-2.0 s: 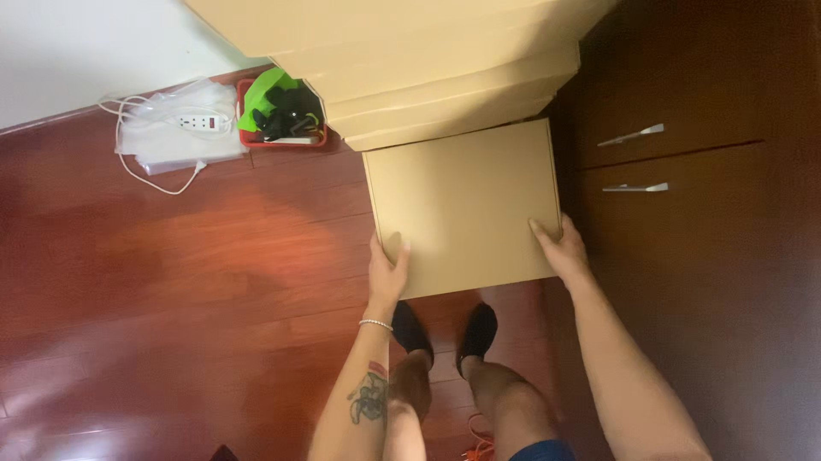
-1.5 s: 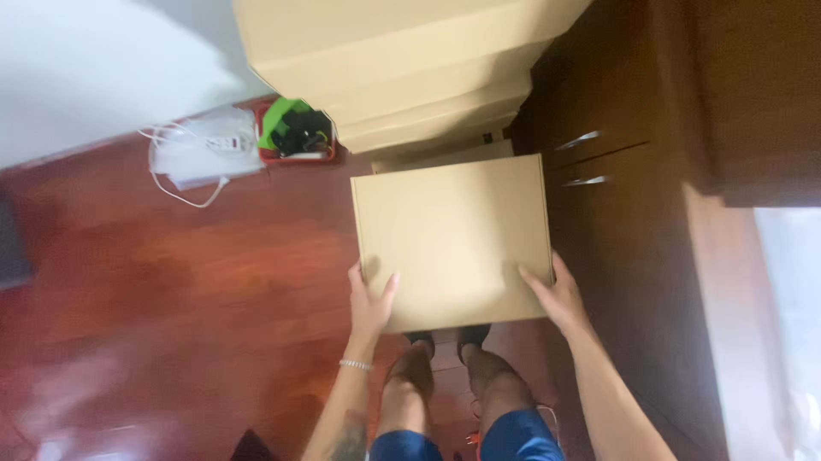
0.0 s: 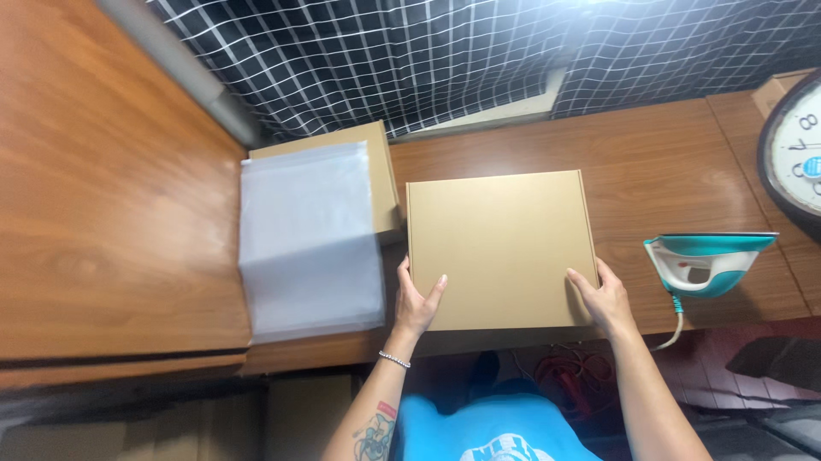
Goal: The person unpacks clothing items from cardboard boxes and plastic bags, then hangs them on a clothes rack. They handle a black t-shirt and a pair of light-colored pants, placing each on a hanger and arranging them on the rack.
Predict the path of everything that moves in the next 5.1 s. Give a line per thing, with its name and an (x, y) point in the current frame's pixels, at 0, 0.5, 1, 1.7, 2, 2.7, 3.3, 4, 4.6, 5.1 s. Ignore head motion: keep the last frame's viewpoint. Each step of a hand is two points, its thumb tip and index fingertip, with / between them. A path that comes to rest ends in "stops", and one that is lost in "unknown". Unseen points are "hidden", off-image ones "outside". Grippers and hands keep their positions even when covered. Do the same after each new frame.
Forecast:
brown cardboard box with hinged lid: (500, 251) (495, 212) (497, 214) (500, 208) (499, 210) (502, 209) (498, 214) (502, 215) (501, 185) (507, 179)
left hand: (446, 278)/(411, 254) (444, 233)/(411, 202) (420, 268)/(411, 264) (425, 257)/(413, 252) (424, 255)/(418, 255) (433, 251)/(412, 249) (433, 260)/(411, 260) (415, 259)/(423, 239) (403, 92)/(396, 98) (390, 63)/(387, 62)
right hand: (568, 268)/(585, 255) (556, 232)/(574, 221) (563, 269)/(565, 281) (578, 263)/(582, 273) (574, 262)/(573, 272) (582, 258)/(580, 270) (572, 263)/(578, 275) (607, 264)/(604, 261) (579, 259)/(578, 248) (575, 225)/(591, 210)

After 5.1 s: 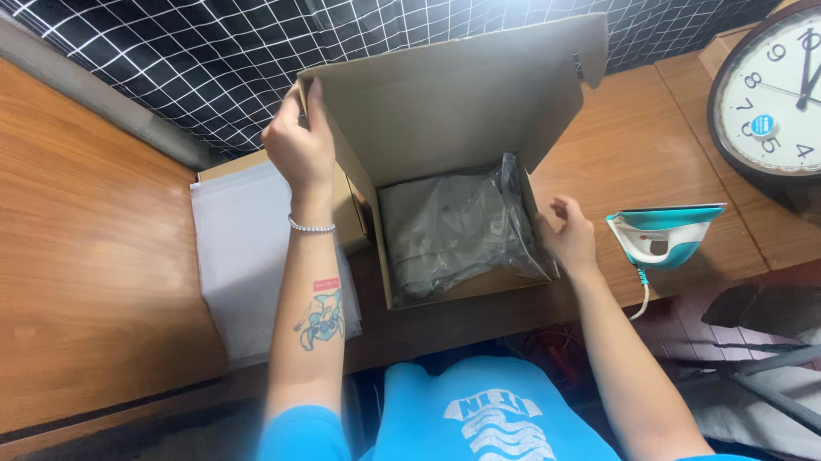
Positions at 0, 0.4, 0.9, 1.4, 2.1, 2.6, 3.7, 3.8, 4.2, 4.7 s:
brown cardboard box with hinged lid: (457, 190) (455, 187) (453, 188) (454, 187) (454, 187) (454, 187) (448, 212) (448, 209) (460, 212) (459, 187)
clear plastic zip bag: (462, 228) (462, 228) (462, 228) (462, 228) (453, 229) (458, 231) (419, 278) (415, 285) (438, 255) (433, 254)
khaki pants: (453, 230) (453, 230) (453, 230) (453, 230) (453, 230) (444, 233) (342, 357) (311, 391) (358, 317) (362, 311)
left hand: (314, 84)/(312, 82) (354, 157)/(327, 152) (347, 182)/(346, 195) (350, 204)/(340, 201) (436, 277)/(430, 263) (433, 277)/(431, 266) (391, 167)/(388, 137) (398, 160)/(385, 124) (424, 255)/(418, 247) (406, 278)/(405, 263)
right hand: (539, 217)/(554, 200) (544, 159)/(538, 166) (555, 158)/(552, 169) (548, 204)/(552, 192) (521, 234)/(523, 237) (519, 213)/(525, 212) (462, 208)/(499, 219) (461, 219)/(502, 227) (487, 198)/(531, 214) (491, 206)/(529, 213)

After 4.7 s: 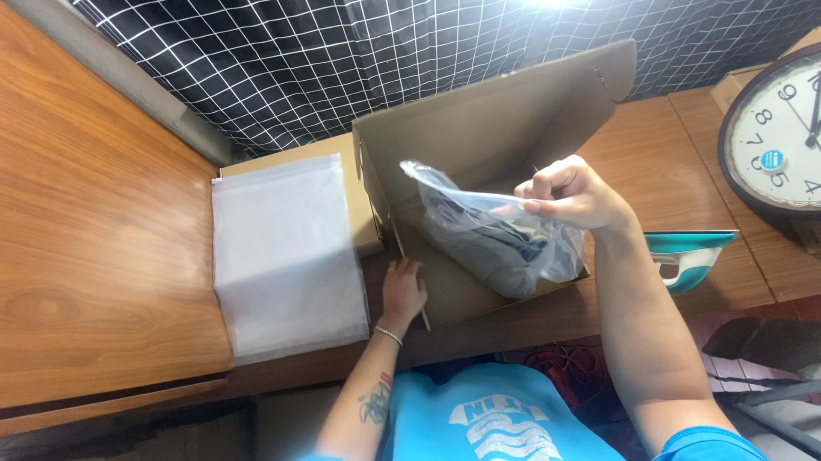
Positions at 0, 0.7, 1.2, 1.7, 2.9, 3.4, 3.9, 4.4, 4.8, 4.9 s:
khaki pants: (488, 243) (491, 240) (486, 240) (469, 253) (494, 236) (491, 237) (496, 242) (524, 246) (511, 244) (508, 243)
left hand: (419, 282)/(419, 267) (406, 186)/(411, 191) (411, 196)/(423, 204) (411, 200)/(423, 209) (382, 188)/(399, 200) (386, 193)/(389, 198) (455, 201)/(456, 189) (519, 201)/(513, 219) (463, 227)/(455, 233) (453, 222)/(457, 245)
right hand: (521, 209)/(557, 218) (522, 174)/(556, 190) (516, 190)/(527, 166) (426, 203)/(418, 198) (612, 183)/(613, 182) (646, 181)/(642, 176) (632, 188)/(633, 185) (624, 181)/(624, 179) (620, 175)/(617, 164) (597, 186)/(587, 163)

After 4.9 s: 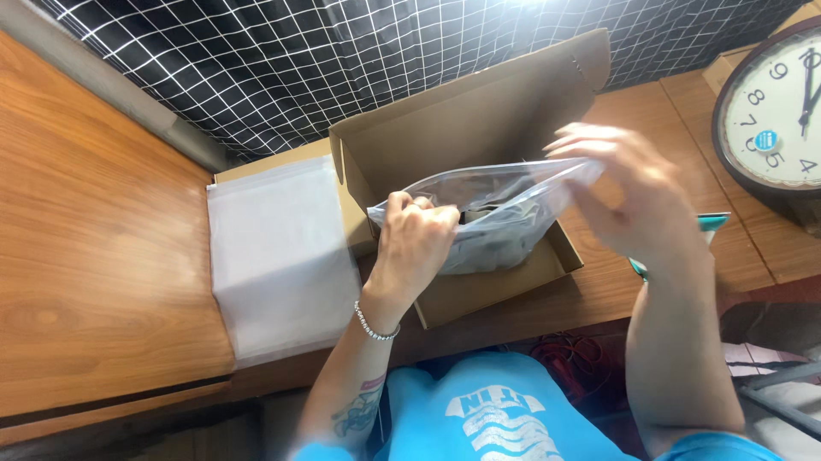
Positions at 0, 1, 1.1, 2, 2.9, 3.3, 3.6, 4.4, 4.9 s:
clear plastic zip bag: (488, 215) (478, 220) (477, 220) (506, 177) (399, 281) (353, 301) (339, 314) (362, 316) (355, 335)
khaki pants: (488, 237) (482, 244) (481, 245) (474, 182) (478, 261) (500, 236) (522, 222) (512, 227) (512, 227)
left hand: (437, 218)/(441, 241) (454, 239)/(450, 237) (454, 240)/(450, 237) (403, 224)/(404, 231) (277, 295)/(303, 299) (221, 325)/(249, 326) (195, 337)/(221, 342) (265, 352)/(267, 358) (336, 278)/(326, 276)
right hand: (570, 176)/(559, 153) (472, 221)/(472, 229) (479, 228)/(478, 234) (531, 172)/(520, 150) (551, 227)/(547, 216) (574, 205)/(569, 196) (578, 203)/(571, 192) (436, 299)/(434, 293) (395, 327)/(395, 325)

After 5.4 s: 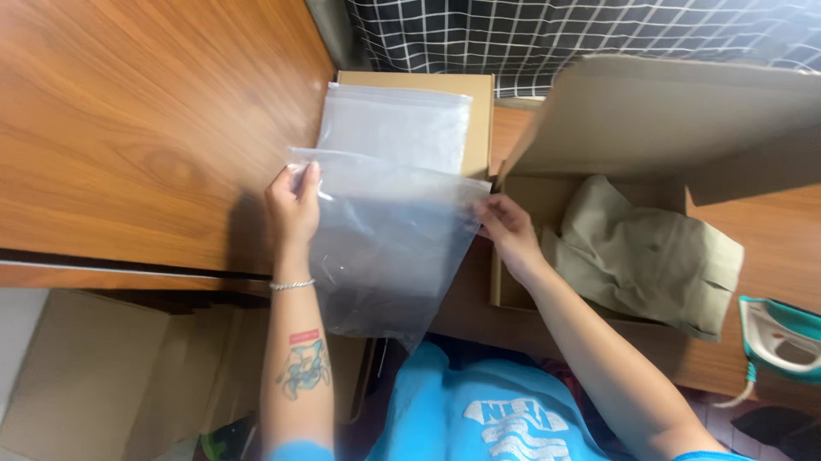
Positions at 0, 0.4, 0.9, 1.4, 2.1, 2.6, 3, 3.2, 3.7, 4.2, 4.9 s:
clear plastic zip bag: (382, 241) (382, 189) (385, 180) (386, 181) (413, 209) stops
khaki pants: (644, 262) (644, 262) (644, 262) (644, 262) (644, 262) (629, 258) (748, 252) (802, 264) outside outside outside
left hand: (316, 165)/(317, 173) (312, 103)/(291, 94) (392, 186)/(373, 158) (389, 195)/(372, 168) (539, 246)/(547, 241) (602, 334)/(603, 325) (735, 321)/(744, 251) (742, 302)/(805, 256) unknown
right hand: (476, 207)/(474, 203) (454, 140)/(453, 122) (407, 162)/(407, 133) (405, 235)/(392, 200) (695, 299)/(768, 302) (686, 291)/(687, 282) (765, 253)/(769, 238) outside unknown

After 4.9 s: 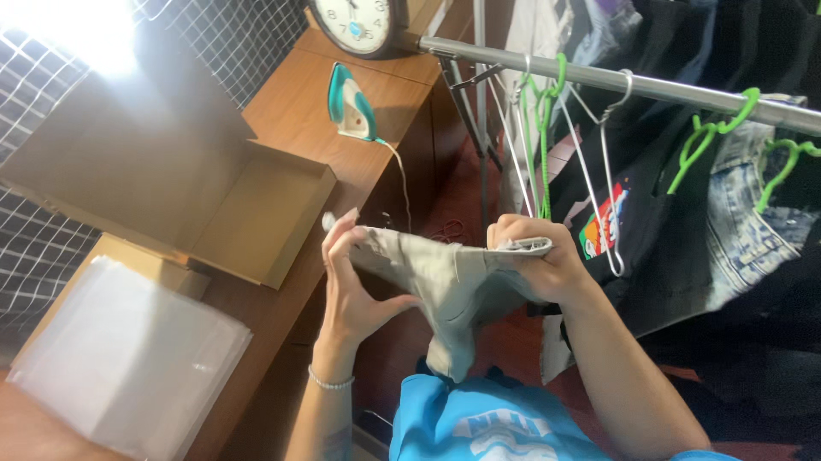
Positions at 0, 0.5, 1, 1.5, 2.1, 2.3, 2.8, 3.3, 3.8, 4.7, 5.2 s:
khaki pants: (449, 284) (504, 286) (549, 305) (558, 311) (516, 298) (501, 294) (459, 301) (481, 311) (466, 325) (510, 355) (481, 366)
white wire hanger: (594, 160) (594, 160) (594, 160) (594, 160) (594, 160) (594, 160) (594, 160) (578, 161) (578, 161) (633, 256) (523, 297)
left hand: (426, 298)/(363, 233) (403, 287)/(398, 287) (466, 257)/(475, 215) (486, 282)/(480, 273) (421, 251)/(404, 264) (420, 239)/(399, 255) (458, 268)/(439, 278) (466, 274)/(444, 286) (460, 293)/(444, 294) (487, 317)/(461, 319) (407, 297)/(396, 311)
right hand: (492, 255)/(495, 265) (573, 246)/(565, 248) (597, 295)/(594, 307) (638, 297)/(633, 305) (630, 320)/(659, 345) (613, 339)/(631, 356) (580, 151)/(610, 135) (579, 115)/(588, 116) (603, 95)/(604, 99) (681, 277)/(698, 279) (573, 294)/(577, 290)

